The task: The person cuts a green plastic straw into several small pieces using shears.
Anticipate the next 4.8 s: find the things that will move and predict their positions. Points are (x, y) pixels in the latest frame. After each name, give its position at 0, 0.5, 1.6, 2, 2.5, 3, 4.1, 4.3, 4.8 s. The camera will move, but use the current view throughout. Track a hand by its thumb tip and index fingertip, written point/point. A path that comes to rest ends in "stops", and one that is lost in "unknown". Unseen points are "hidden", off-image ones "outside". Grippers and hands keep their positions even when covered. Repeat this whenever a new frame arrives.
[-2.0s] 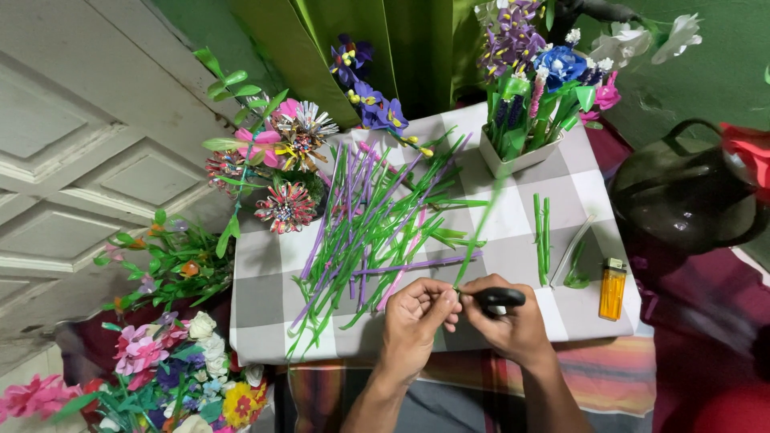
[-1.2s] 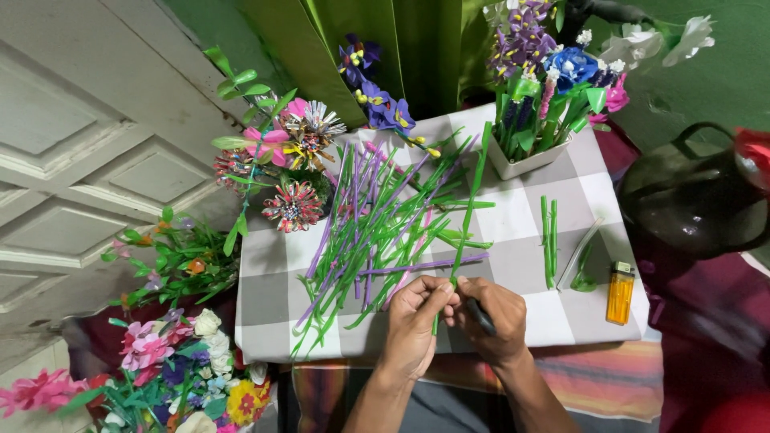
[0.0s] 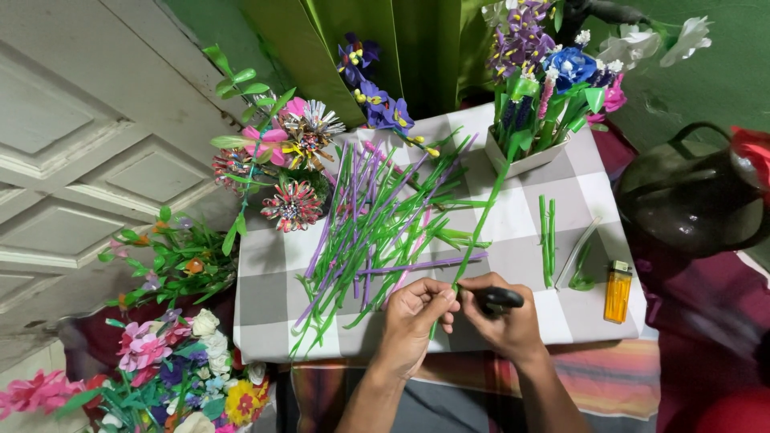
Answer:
black-handled scissors: (493, 300) (481, 308) (498, 293) (497, 292) (492, 300) (480, 308) (515, 296) (517, 294) (506, 312)
long green plastic straw: (479, 229) (477, 220) (482, 231) (454, 269) (467, 249) (475, 234) (465, 222) (478, 224) (485, 229)
right hand: (460, 300)/(459, 286) (459, 298)/(461, 279) (465, 300)/(458, 282) (466, 298)/(457, 288) (462, 303)/(459, 291) (464, 292)/(461, 287) (469, 294)/(467, 268) (467, 289)/(466, 274) (470, 297)/(464, 291)

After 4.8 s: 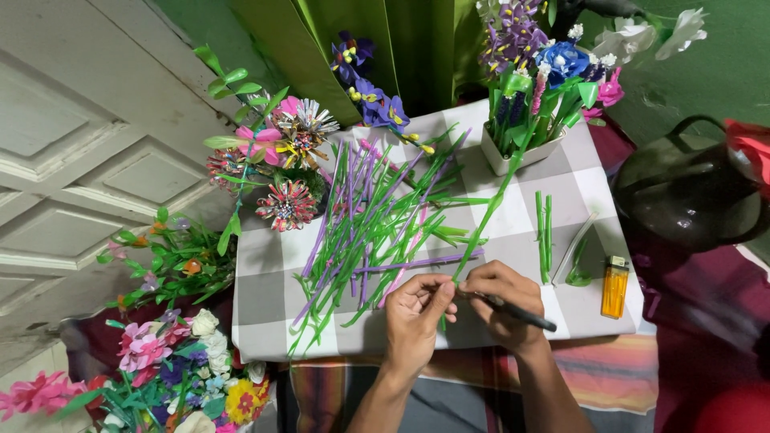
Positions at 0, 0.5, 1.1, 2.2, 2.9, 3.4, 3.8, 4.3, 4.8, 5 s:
black-handled scissors: (505, 308) (522, 300) (510, 295) (528, 296) (531, 295) (512, 290) (505, 290) (496, 298) (553, 287) (513, 302)
long green plastic straw: (484, 225) (462, 212) (431, 262) (391, 259) (410, 251) (425, 239) (429, 219) (426, 239) (416, 234) (394, 206)
left hand: (453, 288)/(454, 280) (450, 290)/(445, 280) (421, 269)/(439, 253) (456, 302)/(463, 299) (468, 291)/(477, 288) (455, 292)/(467, 287) (462, 299)/(467, 294) (454, 288)/(460, 294) (435, 296)/(437, 297) (434, 280)/(439, 283)
right hand: (469, 294)/(462, 287) (473, 289)/(477, 277) (450, 295)/(455, 287) (471, 298)/(467, 292) (509, 287)/(517, 295) (476, 300)/(476, 277) (468, 300)/(464, 289) (468, 296)/(457, 280) (530, 258)/(530, 252) (470, 296)/(467, 281)

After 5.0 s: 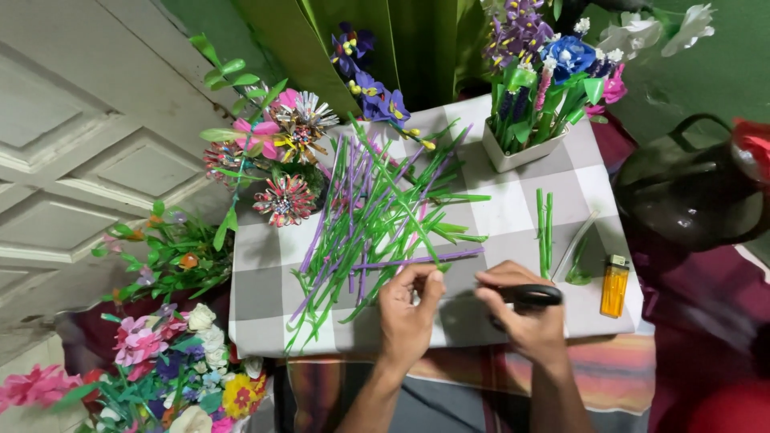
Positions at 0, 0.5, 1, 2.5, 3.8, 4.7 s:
black-handled scissors: (520, 297) (501, 283) (487, 295) (529, 299) (656, 292) (676, 293)
long green plastic straw: (401, 198) (431, 194) (414, 214) (449, 242) (568, 212) (601, 216)
left hand: (440, 274)/(445, 278) (453, 283)/(460, 285) (447, 281)/(453, 289) (457, 273)/(462, 272) (536, 271)/(531, 269) (562, 275)/(551, 283)
right hand: (476, 291)/(474, 276) (464, 288)/(460, 276) (462, 291)/(456, 279) (477, 291)/(479, 275) (601, 271)/(590, 260) (632, 265)/(610, 259)

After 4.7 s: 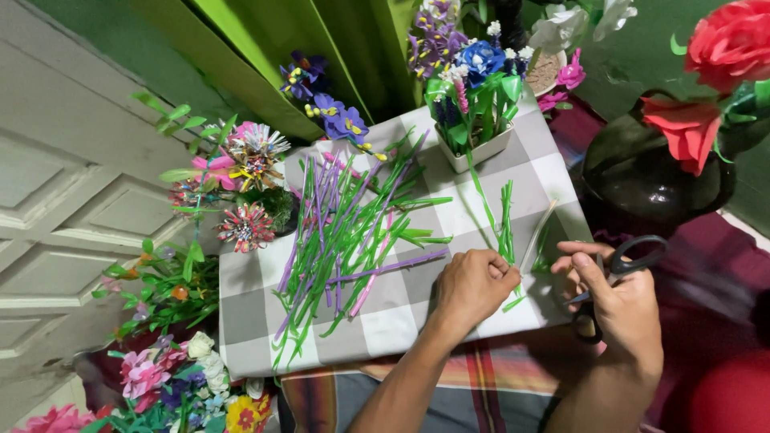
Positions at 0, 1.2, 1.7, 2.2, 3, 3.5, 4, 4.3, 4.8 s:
black-handled scissors: (604, 277) (522, 286) (479, 219) (444, 229) stops
long green plastic straw: (490, 216) (484, 236) stops
long green plastic straw: hidden hidden (341, 232) (343, 252) (388, 244) (415, 268) (439, 256) (451, 260) (444, 247)
left hand: (515, 270)/(508, 278) (358, 246)/(358, 241) (326, 249)/(330, 238) (331, 317)/(341, 313) (405, 293)/(413, 274) (419, 291)/(422, 288) (423, 297)/(421, 287) (422, 301)/(423, 286) (422, 305)/(427, 286)
right hand: (577, 252)/(560, 247) (518, 260)/(506, 270) (465, 200)/(492, 227) (459, 251)/(463, 212) (426, 295)/(400, 288) (421, 300)/(418, 271) (428, 293)/(426, 288) (430, 302)/(428, 291) (429, 295)/(425, 286)

